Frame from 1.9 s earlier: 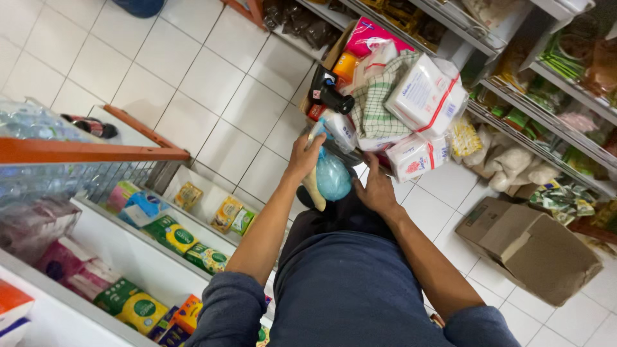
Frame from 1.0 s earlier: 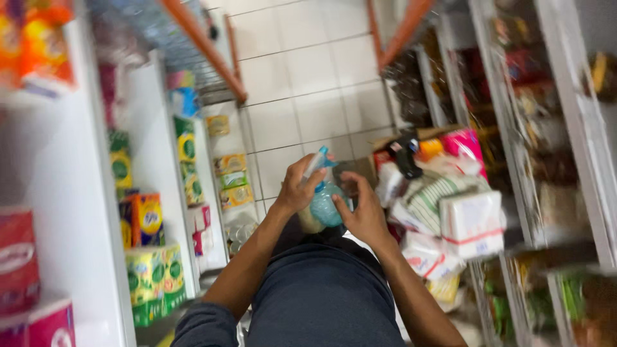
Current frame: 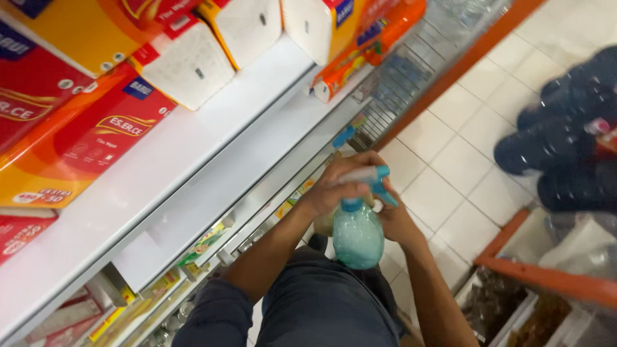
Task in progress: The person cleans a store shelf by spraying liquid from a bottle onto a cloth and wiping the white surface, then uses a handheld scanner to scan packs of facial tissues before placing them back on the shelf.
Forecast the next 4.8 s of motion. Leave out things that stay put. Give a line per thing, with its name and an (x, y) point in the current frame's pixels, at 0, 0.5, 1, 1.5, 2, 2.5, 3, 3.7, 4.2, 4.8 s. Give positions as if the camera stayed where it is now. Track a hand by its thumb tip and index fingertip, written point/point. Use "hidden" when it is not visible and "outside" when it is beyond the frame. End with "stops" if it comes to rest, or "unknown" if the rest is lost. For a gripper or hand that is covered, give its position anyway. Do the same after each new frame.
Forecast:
translucent blue spray bottle: (358, 227) (379, 176) (361, 218) (346, 270) (321, 285) (291, 313) (269, 292) outside outside outside
yellowish-tan cleaning cloth: (325, 220) (408, 108) (338, 152) (334, 200) (299, 222) (294, 207) (188, 245) hidden hidden outside
left hand: (365, 191)/(386, 177) (378, 146)/(382, 134) (337, 196)/(339, 184) (322, 255)/(329, 234) (296, 254)/(299, 241) (249, 311)/(257, 282) (203, 317)/(202, 260) unknown
right hand: (358, 217)/(368, 178) (417, 103)/(415, 81) (348, 140)/(348, 126) (319, 184)/(317, 173) (328, 227)/(298, 211) (302, 196)/(300, 195) (215, 230)/(178, 217) unknown

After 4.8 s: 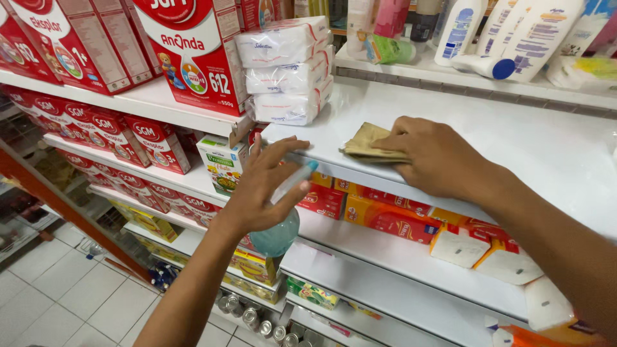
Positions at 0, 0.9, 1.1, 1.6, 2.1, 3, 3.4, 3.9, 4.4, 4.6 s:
translucent blue spray bottle: (277, 227) (266, 221) (267, 223) (281, 223) (272, 232) (307, 228) (301, 222) (304, 220) (310, 216) (311, 220)
yellowish-tan cleaning cloth: (374, 145) (343, 145) (364, 115) (332, 139) (273, 137) (337, 139) (353, 96) (369, 120) (341, 129) (369, 117)
left hand: (307, 187)/(310, 172) (294, 190)/(297, 178) (297, 193)/(299, 180) (300, 190)/(299, 179) (285, 187)/(278, 174) (323, 176)/(323, 163) (321, 183)/(319, 172) (318, 191)/(318, 175) (322, 188)/(321, 174) (325, 188)/(323, 176)
right hand: (396, 164)/(373, 147) (370, 166)/(324, 149) (382, 130)/(371, 116) (348, 161)/(315, 145) (291, 153)/(279, 144) (365, 152)/(319, 142) (369, 111)/(358, 100) (384, 136)/(356, 125) (363, 151)/(326, 136) (387, 132)/(365, 122)

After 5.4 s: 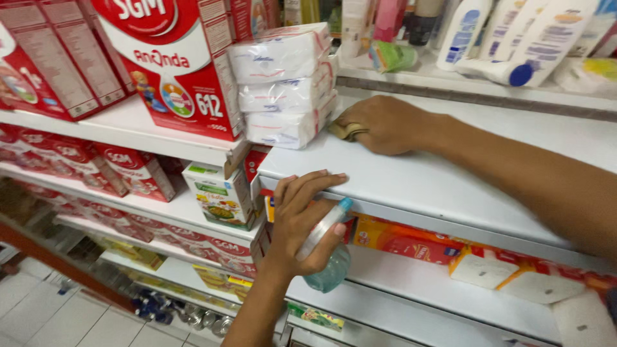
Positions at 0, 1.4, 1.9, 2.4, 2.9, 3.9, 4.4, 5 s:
translucent blue spray bottle: (328, 266) (325, 275) (324, 278) (329, 299) (344, 284) (432, 281) (416, 314) (391, 316)
yellowish-tan cleaning cloth: (348, 129) (430, 173) (357, 159) (476, 169) (540, 146) outside (580, 158) (482, 160)
left hand: (342, 229)/(341, 208) (341, 235)/(339, 218) (345, 234)/(342, 221) (370, 213)/(361, 212) (396, 184)/(373, 196) (507, 179)/(467, 203) (456, 224)/(449, 230) (411, 274)/(416, 254)
right hand: (359, 133)/(339, 125) (450, 196)/(410, 174) (370, 181)/(351, 167) (491, 187)/(467, 166) (545, 151)/(537, 124) outside (592, 170)/(575, 146) (504, 185)/(475, 163)

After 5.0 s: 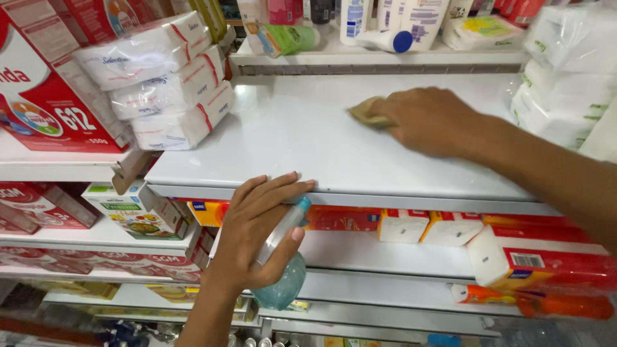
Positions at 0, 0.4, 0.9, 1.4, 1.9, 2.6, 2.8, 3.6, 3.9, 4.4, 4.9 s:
translucent blue spray bottle: (281, 276) (253, 251) (170, 252) (169, 254) (181, 255) (190, 253) (190, 257) (227, 255) (254, 264) (276, 259) (284, 262)
yellowish-tan cleaning cloth: (370, 113) (272, 157) (221, 136) (266, 115) (287, 115) (284, 111) (235, 155) (325, 179) (388, 116) (427, 138) (354, 154)
left hand: (298, 233)/(303, 213) (251, 228)/(254, 205) (196, 218)/(196, 198) (196, 220)/(197, 203) (210, 222)/(208, 205) (216, 222)/(214, 206) (217, 220)/(214, 203) (253, 222)/(259, 201) (295, 234)/(301, 214) (304, 234)/(312, 211) (311, 232)/(319, 210)
right hand: (390, 133)/(366, 116) (308, 172)/(274, 161) (248, 160)/(231, 141) (286, 134)/(264, 119) (314, 128)/(277, 114) (316, 123)/(275, 108) (278, 166)/(225, 160) (380, 202)/(315, 184) (418, 142)/(391, 114) (458, 156)/(424, 140) (402, 171)/(355, 158)

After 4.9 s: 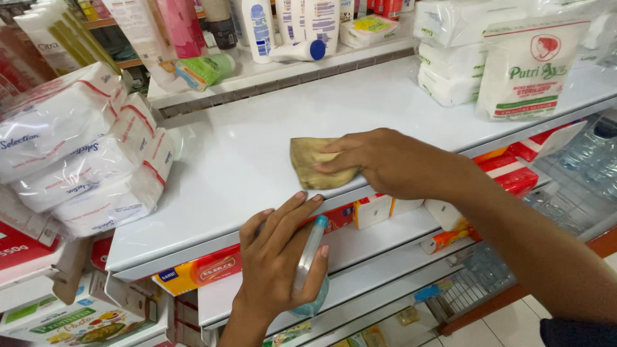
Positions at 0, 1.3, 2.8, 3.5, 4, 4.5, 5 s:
translucent blue spray bottle: (309, 287) (345, 266) outside outside outside (378, 325) (505, 271)
yellowish-tan cleaning cloth: (321, 162) (313, 141) (162, 248) (160, 255) (247, 231) (391, 185) (530, 144)
left hand: (320, 247)/(318, 224) (357, 232)/(351, 214) outside/(122, 331) outside/(139, 341) (258, 327)/(246, 303) (395, 271)/(385, 252) (534, 220)/(521, 203)
right hand: (369, 161)/(323, 165) (348, 165)/(338, 161) (189, 285)/(122, 286) (146, 298)/(88, 279) (238, 266)/(220, 254) (376, 216)/(356, 200) (502, 179)/(493, 160)

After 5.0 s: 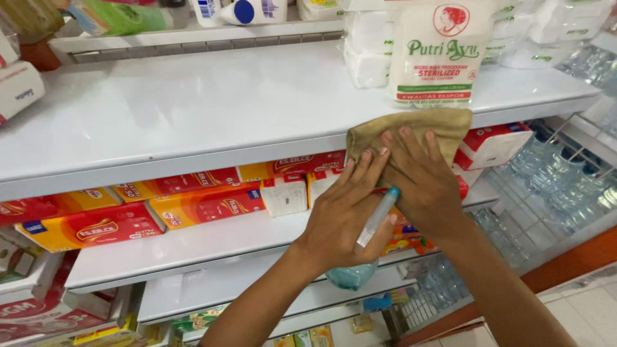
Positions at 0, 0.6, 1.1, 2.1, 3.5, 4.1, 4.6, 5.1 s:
translucent blue spray bottle: (355, 265) (269, 276) (22, 313) (132, 275) (376, 238) (456, 224) (457, 223) (501, 222)
yellowish-tan cleaning cloth: (409, 143) (306, 153) (35, 160) (186, 142) (477, 141) (549, 99) (543, 102) (591, 114)
left hand: (392, 219)/(387, 200) (287, 229)/(280, 211) (8, 254)/outside (161, 224)/(164, 209) (411, 203)/(406, 190) (485, 178)/(469, 165) (492, 174)/(476, 160) (542, 180)/(527, 166)
right hand: (390, 178)/(381, 156) (300, 182)/(276, 169) outside (202, 151)/(153, 132) (485, 158)/(466, 140) (548, 128)/(543, 88) (521, 132)/(510, 93) (582, 150)/(579, 105)

